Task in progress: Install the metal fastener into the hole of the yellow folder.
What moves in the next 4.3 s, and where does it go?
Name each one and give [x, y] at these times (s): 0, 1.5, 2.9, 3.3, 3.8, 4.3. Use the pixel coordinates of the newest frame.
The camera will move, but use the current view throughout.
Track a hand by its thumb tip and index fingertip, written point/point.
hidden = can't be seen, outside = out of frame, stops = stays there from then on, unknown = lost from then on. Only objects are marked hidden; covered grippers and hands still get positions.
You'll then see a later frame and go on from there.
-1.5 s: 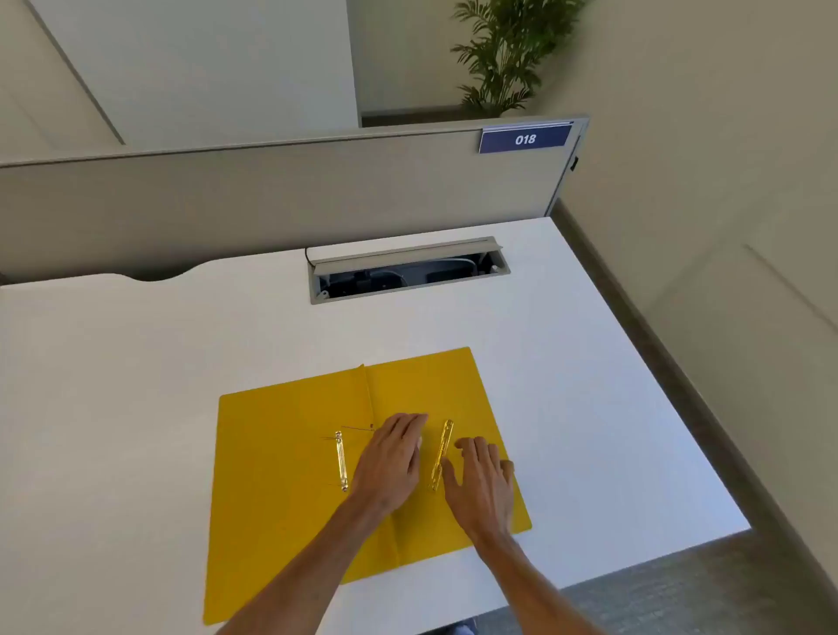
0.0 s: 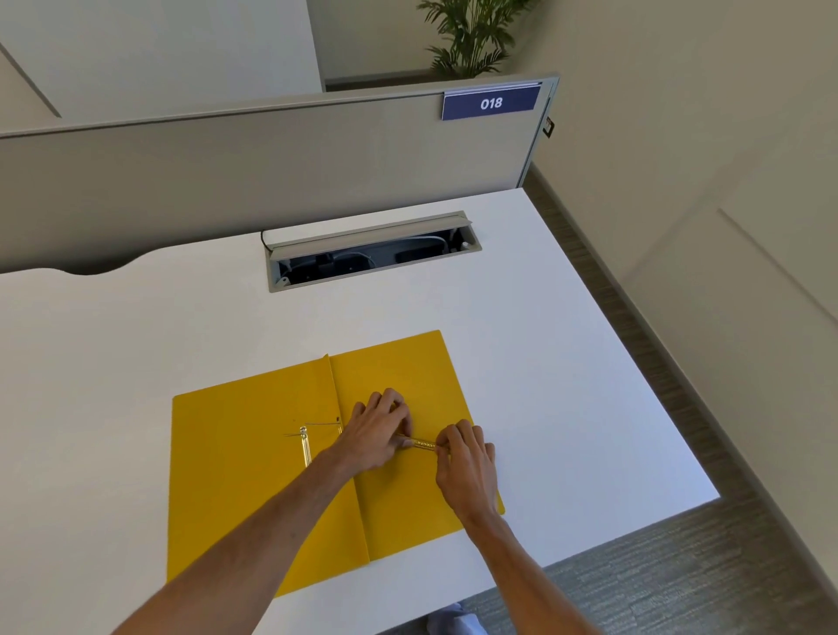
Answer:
gold metal fastener bar: [423, 445] [360, 453] [371, 436] [356, 434] [357, 440] [349, 447]
left hand: [414, 440]/[408, 428] [336, 479]/[347, 444] [354, 472]/[355, 460] [352, 493]/[355, 459] [351, 490]/[356, 453] [307, 446]/[303, 420]
right hand: [444, 448]/[441, 446] [360, 447]/[361, 451] [373, 431]/[374, 437] [360, 431]/[361, 436] [360, 437]/[363, 442] [353, 446]/[353, 447]

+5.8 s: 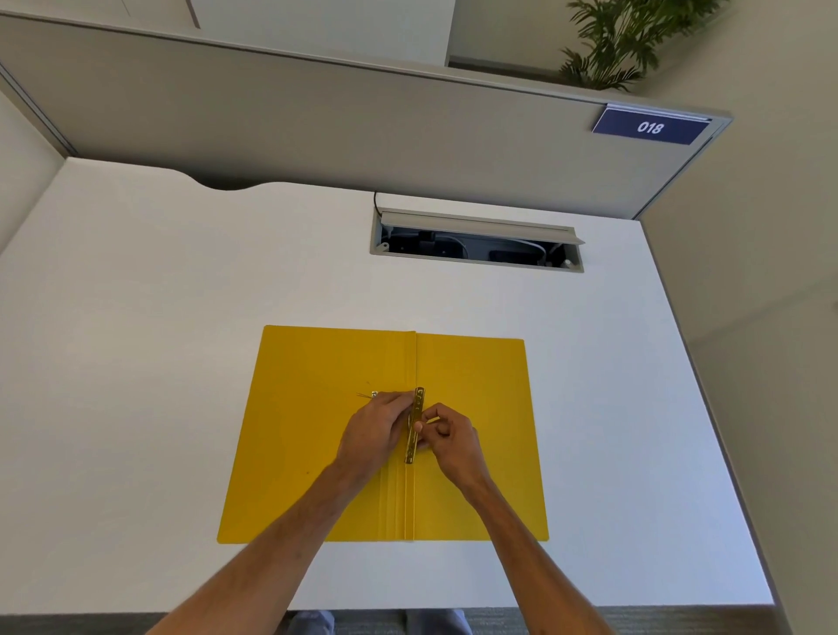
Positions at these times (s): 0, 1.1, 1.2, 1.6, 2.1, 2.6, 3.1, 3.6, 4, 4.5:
left hand: [408, 406]/[416, 395] [380, 435]/[403, 410] [385, 437]/[407, 411] [406, 434]/[411, 415] [404, 438]/[411, 415] [410, 439]/[412, 416] [411, 439]/[411, 415] [409, 440]/[411, 415] [411, 443]/[412, 415] [414, 446]/[409, 418]
right hand: [417, 422]/[419, 423] [415, 417]/[420, 418] [414, 417]/[424, 417] [418, 419]/[423, 421] [408, 446]/[409, 442] [421, 461]/[418, 458] [417, 466]/[416, 462] [417, 478]/[414, 477] [422, 478]/[422, 475] [419, 401]/[419, 391]

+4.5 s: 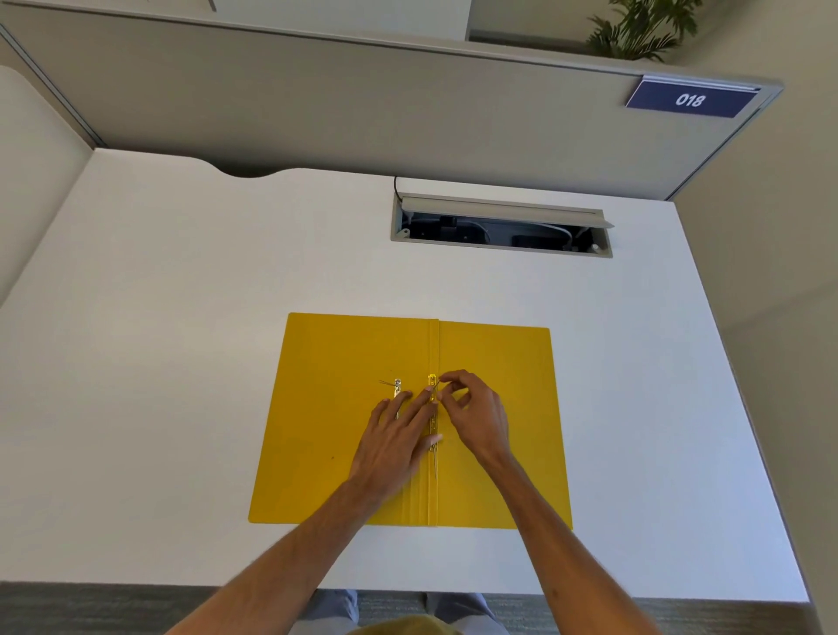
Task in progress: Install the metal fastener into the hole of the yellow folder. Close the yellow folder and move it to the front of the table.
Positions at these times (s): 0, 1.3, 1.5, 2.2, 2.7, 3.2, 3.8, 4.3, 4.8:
gold metal fastener bar: [433, 412] [434, 389] [433, 387] [429, 391] [428, 392] [426, 395] [403, 398] stops
left hand: [437, 434]/[431, 406] [436, 428]/[433, 408] [437, 427]/[433, 407] [437, 426]/[436, 405] [436, 430]/[433, 411] [436, 430]/[435, 407] [340, 406]/[325, 375] [283, 394]/[269, 374] [274, 359]/[273, 358]
right hand: [441, 390]/[442, 380] [441, 370]/[444, 374] [442, 367]/[439, 371] [446, 370]/[446, 374] [429, 369]/[431, 369] [434, 368]/[446, 370] [383, 406]/[377, 384] [352, 422]/[357, 384] [328, 423]/[330, 374]

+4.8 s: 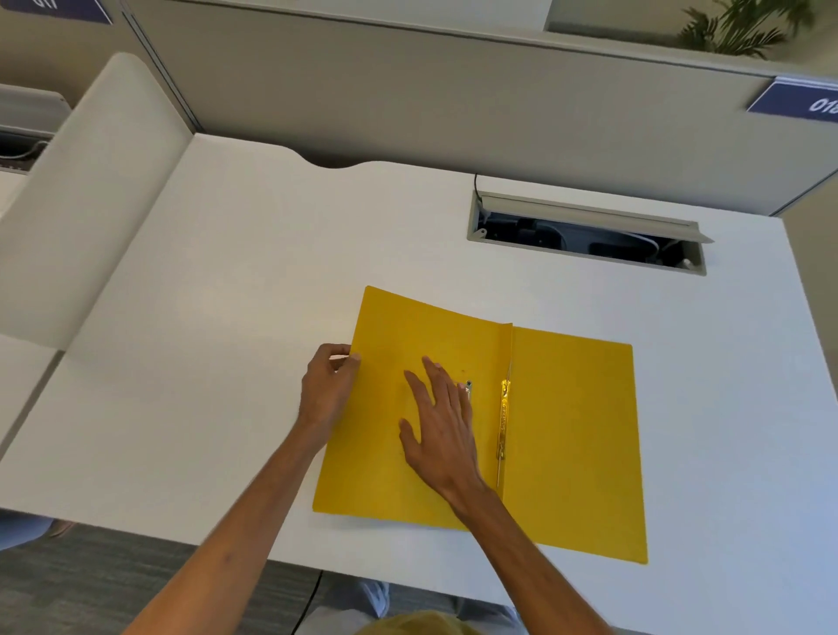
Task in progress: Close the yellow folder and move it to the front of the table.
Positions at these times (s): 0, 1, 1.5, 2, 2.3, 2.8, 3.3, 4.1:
yellow folder: [487, 422] [600, 441] [580, 442] [586, 442] [586, 442] [594, 440] [520, 391] [405, 246]
left hand: [355, 350]/[351, 349] [622, 435]/[617, 402] [585, 453]/[579, 415] [559, 440]/[549, 405] [550, 435]/[537, 396] [550, 415]/[534, 378] [451, 365]/[441, 354] [346, 225]/[332, 219]
right hand: [403, 420]/[409, 371] [694, 417]/[686, 405] [660, 456]/[669, 433] [585, 464]/[603, 420] [584, 461]/[602, 420] [635, 444]/[677, 415] [583, 399]/[578, 383] [461, 253]/[460, 258]

